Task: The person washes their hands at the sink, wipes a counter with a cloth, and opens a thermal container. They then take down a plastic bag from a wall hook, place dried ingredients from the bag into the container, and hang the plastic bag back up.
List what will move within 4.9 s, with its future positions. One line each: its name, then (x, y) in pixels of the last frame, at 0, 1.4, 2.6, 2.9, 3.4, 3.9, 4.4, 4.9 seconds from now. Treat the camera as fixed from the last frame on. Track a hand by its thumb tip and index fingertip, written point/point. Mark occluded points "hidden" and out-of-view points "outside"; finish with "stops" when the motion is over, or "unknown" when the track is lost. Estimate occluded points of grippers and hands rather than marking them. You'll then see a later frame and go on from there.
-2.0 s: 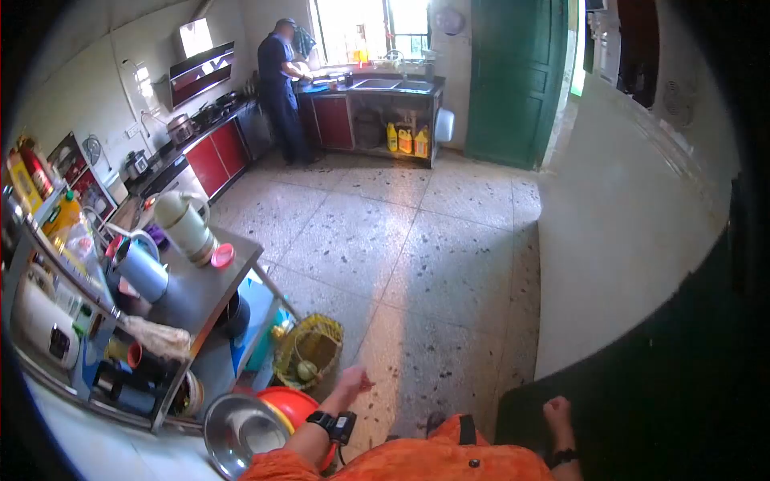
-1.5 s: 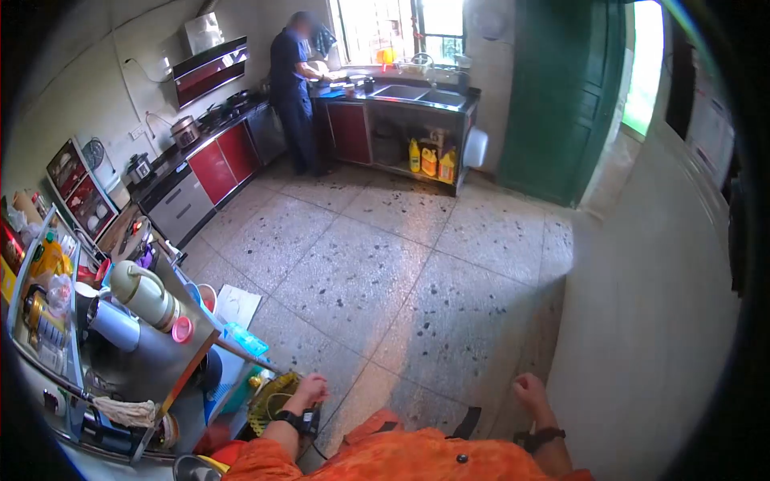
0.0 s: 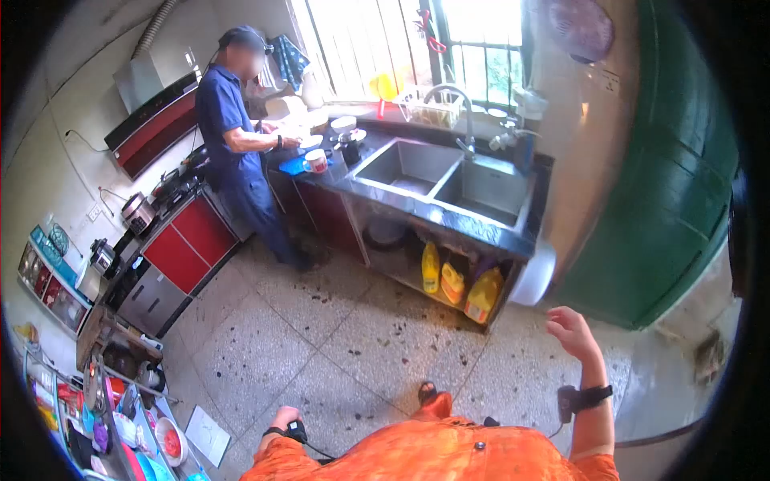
left hand: (300, 425)/(298, 422) (508, 169)/(510, 172) (507, 166)/(510, 175) (511, 170)/(512, 179) (494, 184)/(493, 186) (513, 173)/(513, 177) (461, 180)/(463, 181) (456, 188)/(456, 190)
right hand: (549, 324)/(548, 316) (520, 162)/(520, 161) (508, 166)/(501, 168) (511, 172)/(502, 171) (490, 166)/(491, 167) (510, 182)/(507, 182) (493, 157)/(493, 159) (512, 161)/(512, 159)

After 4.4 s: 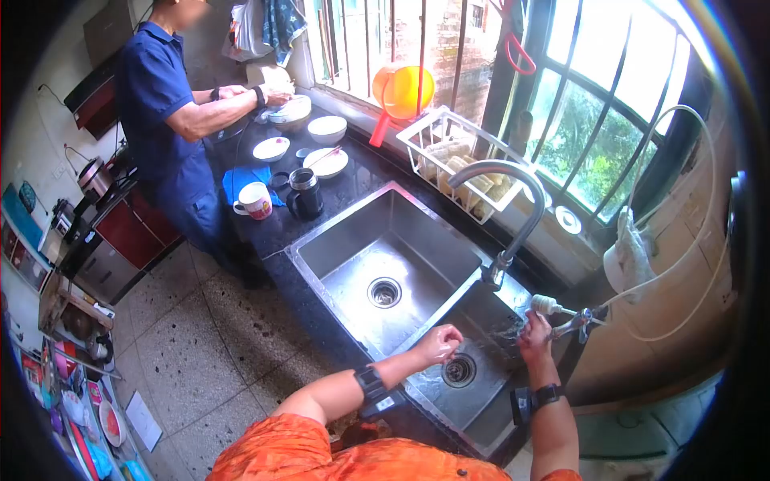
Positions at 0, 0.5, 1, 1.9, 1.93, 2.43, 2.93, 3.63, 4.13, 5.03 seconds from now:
left hand: (459, 344)/(462, 342) (442, 362)/(443, 355) (436, 363)/(439, 360) (281, 419)/(278, 414) (275, 425)/(273, 421) (220, 469)/(217, 472) (176, 428)/(173, 422) (239, 203)/(242, 206) (245, 211)/(249, 221) (249, 225)/(247, 244)
right hand: (529, 312)/(527, 315) (551, 349)/(554, 343) (581, 339)/(574, 345) (499, 410)/(503, 400) (497, 412)/(500, 402) (374, 443)/(380, 430) (283, 399)/(290, 386) (317, 297)/(326, 289) (304, 297)/(314, 292) (302, 293)/(309, 287)

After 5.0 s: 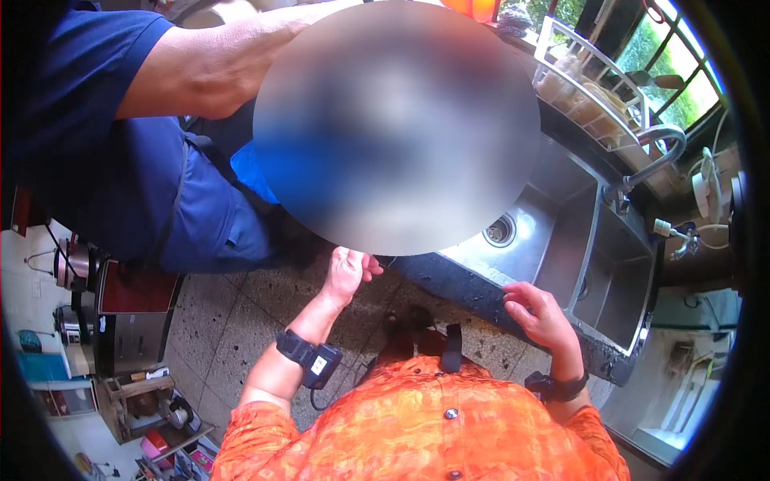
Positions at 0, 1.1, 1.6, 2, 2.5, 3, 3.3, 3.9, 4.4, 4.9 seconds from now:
white and pink mug: hidden (270, 452) outside outside outside outside outside outside outside outside
left hand: (360, 236)/(367, 264) (286, 471)/(301, 458) outside outside outside outside outside outside outside outside
right hand: (511, 305)/(509, 290) (356, 379)/(346, 372) outside outside outside outside outside outside outside outside

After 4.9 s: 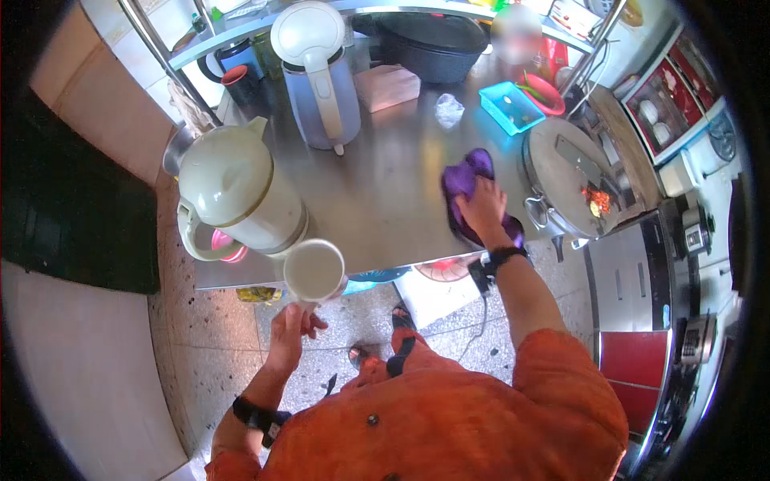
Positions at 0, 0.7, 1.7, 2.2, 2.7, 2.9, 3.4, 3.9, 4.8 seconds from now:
white and pink mug: (315, 272) (461, 173) (491, 170) stops
purple cloth: (474, 196) (540, 296) (462, 284) (405, 259) (405, 241) (407, 240) (406, 229) (409, 231) (366, 255)
pale green thermal jug: (241, 192) (241, 192) (241, 192) (244, 191) (238, 174) (220, 153) (236, 107) (242, 98) (242, 98)
left hand: (291, 303)/(307, 325) (444, 190)/(448, 210) (382, 278)/(380, 281) (190, 239)/(198, 236) (211, 209)/(218, 231) (192, 176)/(197, 193) (214, 112)/(216, 130) (224, 136)/(216, 131) (232, 245)/(207, 229)
right hand: (458, 198)/(475, 178) (551, 303)/(547, 295) (491, 304)/(486, 279) (418, 235)/(431, 204) (410, 230)/(418, 206) (410, 230)/(418, 206) (409, 233)/(418, 209) (408, 231)/(412, 203) (362, 250)/(357, 220)

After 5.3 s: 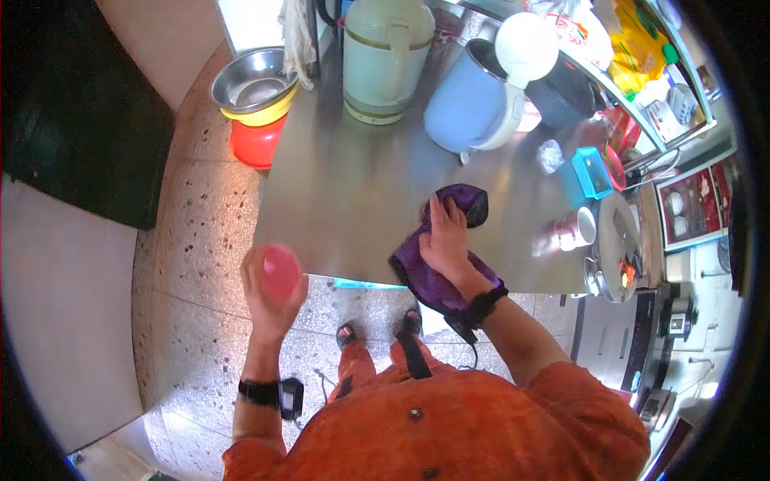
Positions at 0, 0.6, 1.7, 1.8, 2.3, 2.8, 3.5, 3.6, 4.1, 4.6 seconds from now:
purple cloth: (446, 253) (335, 163) (515, 303) (501, 286) (362, 250) (468, 226) (487, 236) (451, 235) (428, 231) (428, 231)
pink round lid: (279, 272) (223, 391) (397, 324) (388, 319) (409, 271) (368, 278) (372, 254) (463, 229) (598, 219) (591, 228)
left hand: (301, 275)/(267, 246) (238, 399)/(207, 378) (397, 310)/(391, 298) (385, 310)/(380, 299) (405, 256)/(391, 253) (354, 263)/(346, 262) (367, 249)/(359, 224) (467, 225)/(460, 198) (596, 218)/(608, 224) (584, 234)/(596, 238)
right hand: (427, 230)/(435, 196) (307, 131)/(303, 109) (540, 286)/(538, 271) (531, 267)/(532, 249) (404, 213)/(402, 181) (497, 231)/(517, 210) (482, 262)/(499, 237) (460, 267)/(472, 236) (565, 345)/(567, 338) (549, 353)/(550, 345)

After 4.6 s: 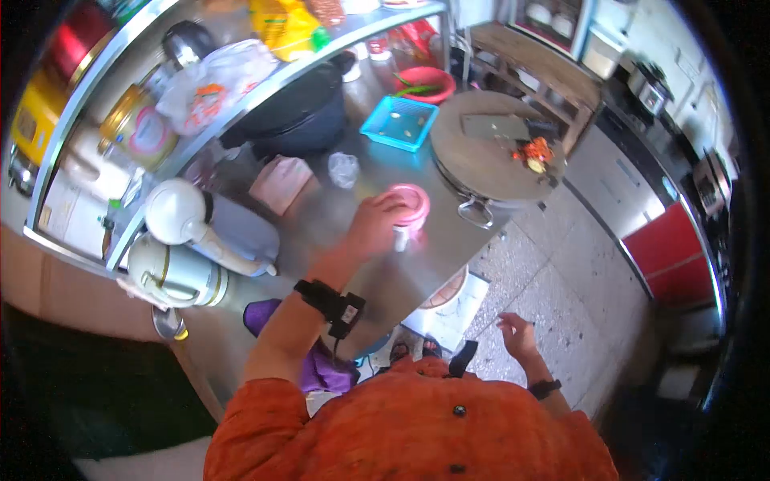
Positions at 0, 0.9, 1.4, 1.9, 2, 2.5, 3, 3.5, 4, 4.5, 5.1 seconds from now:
pale green thermal jug: (176, 273) (176, 273) (176, 273) (176, 273) (170, 270) (168, 329) (163, 354) (158, 349) (180, 342) (182, 342) (165, 344)
blue electric kettle with white lid: (231, 234) (237, 247) (264, 255) stops
left hand: (396, 224)/(412, 212) (285, 249)/(257, 232) (327, 299)/(291, 260) (158, 307)/(164, 305) (161, 293)/(170, 292) (164, 359)/(178, 371) (145, 381)/(150, 382) (134, 333)/(137, 331) (135, 324)/(137, 318) (141, 336)/(135, 326) (125, 420)/(119, 408)
right hand: (504, 324)/(500, 316) (442, 314)/(434, 308) (359, 281)/(342, 263) (308, 264)/(288, 238) (315, 269)/(300, 243) (360, 286)/(347, 272) (222, 378)/(199, 371) (144, 375)/(127, 349) (181, 386)/(164, 342) (183, 386)/(181, 338) (184, 384)/(182, 340)

